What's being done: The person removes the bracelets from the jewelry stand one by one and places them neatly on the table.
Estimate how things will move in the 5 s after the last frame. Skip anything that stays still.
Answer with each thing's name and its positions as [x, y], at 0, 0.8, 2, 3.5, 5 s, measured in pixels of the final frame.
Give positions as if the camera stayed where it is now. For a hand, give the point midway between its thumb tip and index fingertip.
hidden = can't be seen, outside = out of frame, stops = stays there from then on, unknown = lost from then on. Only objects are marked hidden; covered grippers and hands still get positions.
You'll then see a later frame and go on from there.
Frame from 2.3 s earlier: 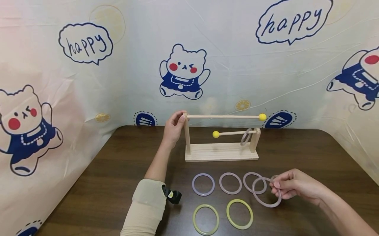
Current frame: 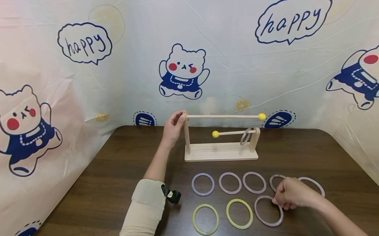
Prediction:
translucent pale lilac bracelet: [245, 137] [245, 137] [245, 137] [245, 136] [235, 137]
right hand: [271, 204] [271, 199] [253, 154] [237, 137] [232, 138]

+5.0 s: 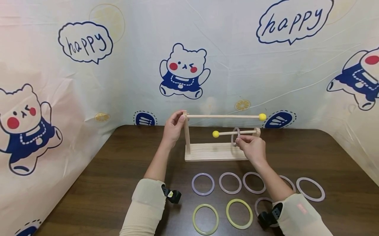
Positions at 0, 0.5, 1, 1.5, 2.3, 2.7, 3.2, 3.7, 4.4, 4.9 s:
translucent pale lilac bracelet: [236, 137] [231, 137] [227, 137] [223, 137] [220, 136] [222, 138] [226, 143] [230, 146] [233, 150] [238, 154]
right hand: [232, 138] [229, 138] [226, 138] [224, 138] [224, 138] [227, 138] [230, 142] [234, 146] [238, 150] [241, 155]

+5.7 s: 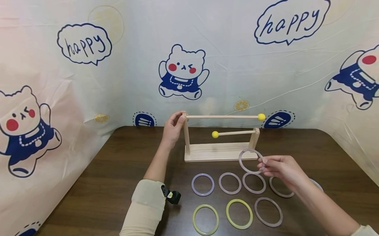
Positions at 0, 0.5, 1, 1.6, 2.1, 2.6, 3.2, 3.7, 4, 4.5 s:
translucent pale lilac bracelet: [252, 161] [258, 169] [264, 173] [269, 178] [271, 181] [276, 185] [281, 188] [285, 194] [287, 196] [290, 200]
right hand: [255, 162] [262, 168] [269, 174] [273, 179] [276, 181] [280, 184] [285, 188] [289, 193] [291, 196] [293, 199]

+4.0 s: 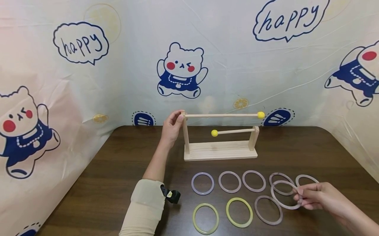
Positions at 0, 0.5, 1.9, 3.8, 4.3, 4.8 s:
translucent pale lilac bracelet: [287, 195] [290, 198] [300, 208] hidden hidden hidden
right hand: [290, 194] [293, 197] [304, 204] unknown

